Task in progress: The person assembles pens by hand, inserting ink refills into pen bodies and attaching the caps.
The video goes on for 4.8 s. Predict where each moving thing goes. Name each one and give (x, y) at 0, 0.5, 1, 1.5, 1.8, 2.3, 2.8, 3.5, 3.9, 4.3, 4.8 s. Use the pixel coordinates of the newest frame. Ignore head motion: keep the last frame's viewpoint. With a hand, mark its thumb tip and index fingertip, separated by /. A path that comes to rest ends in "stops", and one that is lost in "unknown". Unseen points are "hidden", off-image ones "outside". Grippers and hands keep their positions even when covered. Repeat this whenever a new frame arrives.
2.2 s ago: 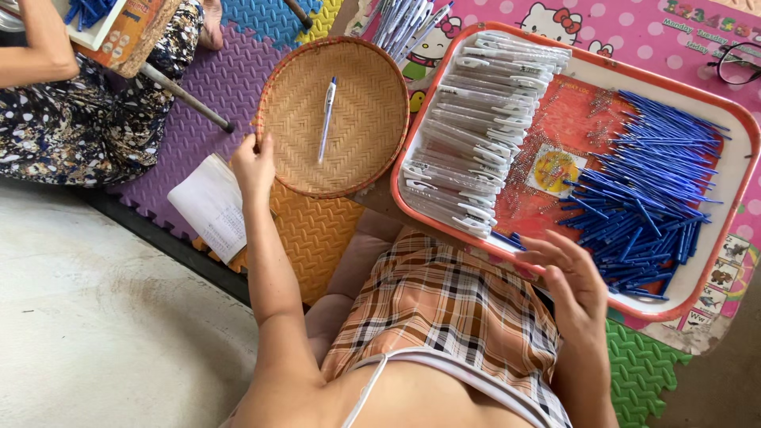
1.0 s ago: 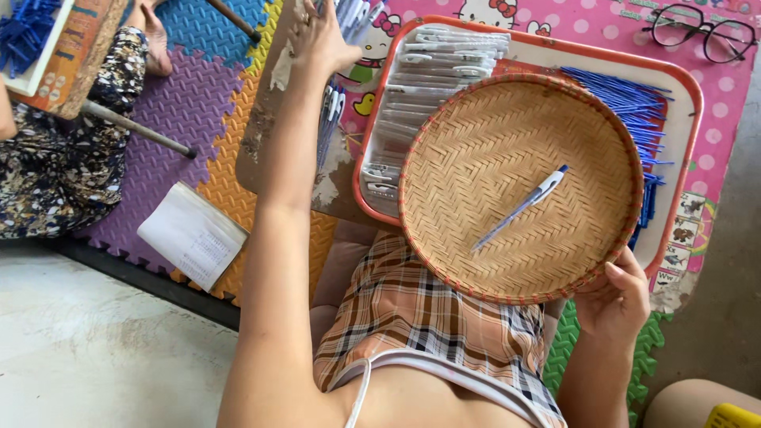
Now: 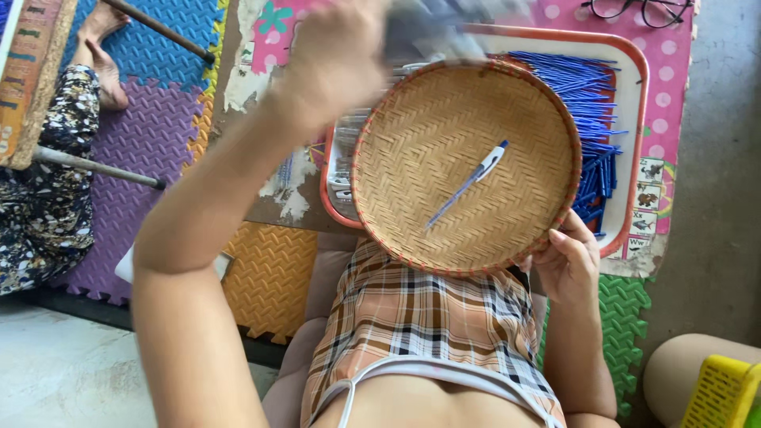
round woven basket: (466, 168) (481, 172) (499, 156) (472, 167) (452, 174) (443, 175) (266, 120) (249, 118) stops
large bunch of assembled pens: (434, 30) (497, 160) (485, 164) (463, 172) (471, 194) hidden hidden hidden hidden hidden hidden
small bunch of assembled pens: (285, 172) (285, 172) (285, 172) (288, 113) (472, 148) hidden hidden hidden hidden hidden hidden
left hand: (357, 60)/(374, 26) (483, 192)/(476, 137) (264, 120)/(256, 87) (276, 143)/(278, 128) (414, 178)/(454, 130) (303, 207)/(302, 149) (205, 199)/(177, 164) (219, 191)/(190, 162) (433, 187)/(426, 190) (467, 184)/(468, 189) (466, 179)/(467, 169)
right hand: (551, 236)/(543, 225) (569, 248)/(563, 203) (583, 246)/(573, 221) (555, 247)/(546, 209) (538, 248)/(530, 218) (536, 245)/(526, 207) (525, 238)/(519, 186) (543, 241)/(545, 213) (525, 178)/(523, 170) (568, 150)/(573, 144) (592, 193)/(594, 186)

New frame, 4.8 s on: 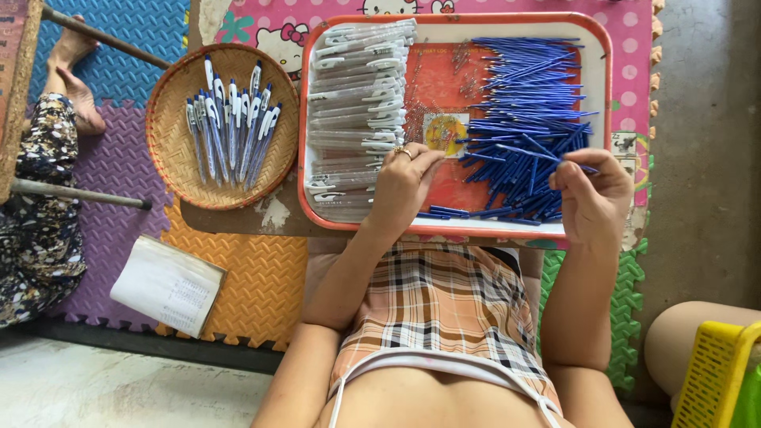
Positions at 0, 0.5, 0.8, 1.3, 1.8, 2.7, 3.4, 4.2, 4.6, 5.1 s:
thin blue ink refill: (549, 158) (544, 227) (539, 225) (483, 221) (524, 213) (499, 228) hidden hidden hidden hidden
clear pen barrel with white clip: hidden hidden hidden hidden hidden (375, 196) (413, 269) (387, 230) (432, 238) (411, 207)
blue pen plunger cap: hidden hidden hidden hidden hidden hidden hidden hidden (520, 198) (458, 227)
left hand: (442, 164)/(443, 154) (434, 211)/(426, 189) (439, 217)/(430, 200) (461, 242)/(455, 212) (363, 183)/(364, 170) (346, 192)/(340, 171) (397, 281)/(411, 271) (391, 251)/(399, 232) (428, 267)/(437, 246) (428, 241)/(430, 210)
right hand: (566, 165)/(568, 157) (566, 233)/(581, 227) (560, 228)/(575, 224) (503, 218)/(498, 213) (540, 212)/(536, 205) (509, 233)/(516, 227) (433, 262)/(421, 246) (486, 155)/(492, 149) (529, 202)/(530, 169) (469, 239)/(462, 207)

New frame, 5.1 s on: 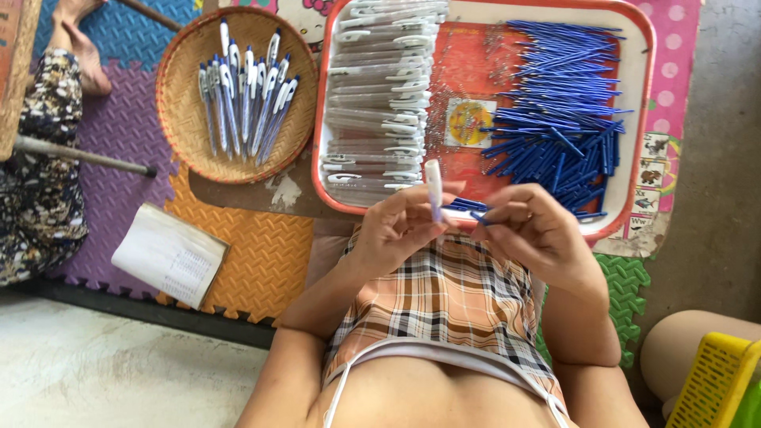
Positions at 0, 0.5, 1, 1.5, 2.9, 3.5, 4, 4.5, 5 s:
clear pen barrel with white clip: (435, 195) (442, 193) (484, 244) (488, 258) (498, 256) (491, 251) (493, 205) (491, 223) (491, 210)
blue pen plunger cap: (482, 219) (521, 210) (591, 206) (562, 214) (555, 200) (539, 195) (515, 168) (517, 178) (520, 186)
left hand: (450, 231)/(456, 199) (452, 228)/(459, 194) (466, 269)/(497, 245) (461, 282)/(492, 264) (471, 284)/(516, 257) (468, 283)/(502, 257) (472, 248)/(489, 214) (456, 243)/(474, 223) (457, 235)/(477, 212)
right hand: (492, 232)/(488, 198) (528, 221)/(520, 205) (607, 214)/(596, 183) (570, 217)/(557, 177) (557, 207)/(545, 181) (541, 227)/(525, 181) (476, 222)/(466, 201) (529, 195)/(479, 231) (476, 217)/(490, 167)

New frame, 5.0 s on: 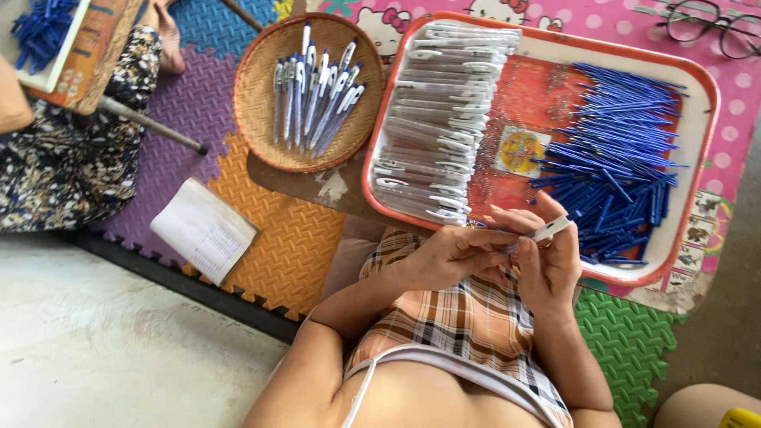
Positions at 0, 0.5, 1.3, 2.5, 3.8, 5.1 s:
clear pen barrel with white clip: (537, 235) (303, 96) hidden hidden hidden hidden
thin blue ink refill: hidden hidden hidden (637, 171) (548, 253) (580, 242)
left hand: (498, 255)/(521, 236) (323, 103)/(311, 79) (501, 127)/(507, 120) (538, 171)/(535, 164) (529, 259)/(535, 253) (430, 184)/(425, 172)
right hand: (523, 240)/(545, 194) (606, 259)/(625, 219) (593, 247)/(586, 219) (675, 187)/(684, 183) (578, 254)/(564, 245) (630, 255)/(620, 243)

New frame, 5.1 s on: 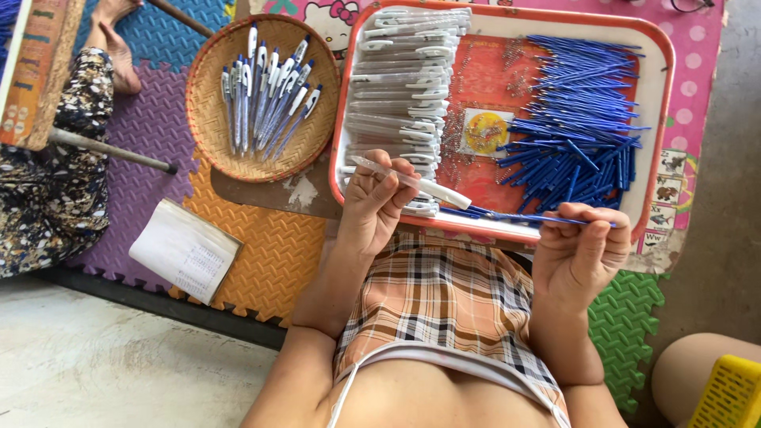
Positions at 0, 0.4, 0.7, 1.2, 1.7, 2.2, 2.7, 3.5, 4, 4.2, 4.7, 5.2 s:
thin blue ink refill: (553, 219) (544, 216) (557, 219) (507, 233) hidden hidden hidden hidden hidden hidden hidden hidden
clear pen barrel with white clip: (411, 182) (423, 185) (465, 217) (439, 255) (445, 243) (435, 217) (477, 200) (487, 235) (493, 250) (496, 248) (509, 232) (516, 241)
blue pen plunger cap: hidden hidden hidden hidden hidden hidden (498, 214) (570, 201) (560, 211) (554, 210) (546, 194) (554, 208)
left hand: (393, 179)/(387, 166) (405, 181)/(396, 167) (441, 228)/(443, 216) (343, 294)/(439, 255) (427, 264)/(451, 243) (428, 246)/(442, 215) (485, 231)/(486, 211) (468, 254)/(498, 234) (474, 266)/(505, 250) (475, 266)/(505, 247) (483, 260)/(519, 244) (489, 269)/(531, 250)
right hand: (602, 226)/(592, 215) (598, 226)/(588, 216) (592, 220)/(583, 212) (515, 229)/(512, 217) (485, 249)/(478, 211) (593, 186)/(600, 165) (493, 237)/(493, 226) (598, 201)/(592, 166) (568, 204)/(560, 174) (553, 200)/(547, 175) (555, 214)/(536, 161) (560, 217)/(525, 191)

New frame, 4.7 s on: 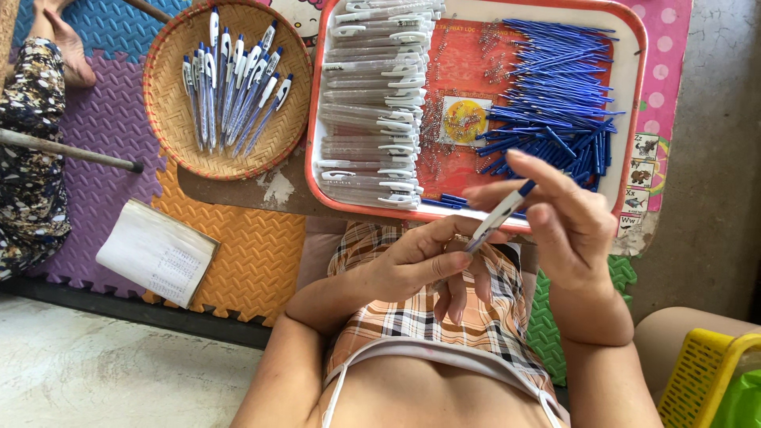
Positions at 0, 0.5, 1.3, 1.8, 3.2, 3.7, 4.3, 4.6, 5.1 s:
clear pen barrel with white clip: (490, 226) (498, 236) (495, 218) (480, 200) hidden hidden hidden hidden hidden
blue pen plunger cap: (527, 188) (535, 202) (525, 182) (505, 166) hidden hidden hidden hidden hidden
left hand: (466, 256)/(500, 237) (471, 265)/(512, 243) (474, 254)/(510, 223) (461, 235)/(479, 190) (311, 159)/(314, 145) (224, 96)/(201, 68) (453, 140)/(456, 138) (454, 139)/(459, 138) (452, 130)/(475, 116)
right hand: (536, 208)/(515, 153) (541, 212)/(506, 184) (526, 220)/(524, 169) (464, 219)/(519, 131) (536, 211)/(541, 167) (511, 230)/(492, 211) (527, 231)/(506, 211) (561, 115)/(550, 94) (584, 88)/(571, 80)

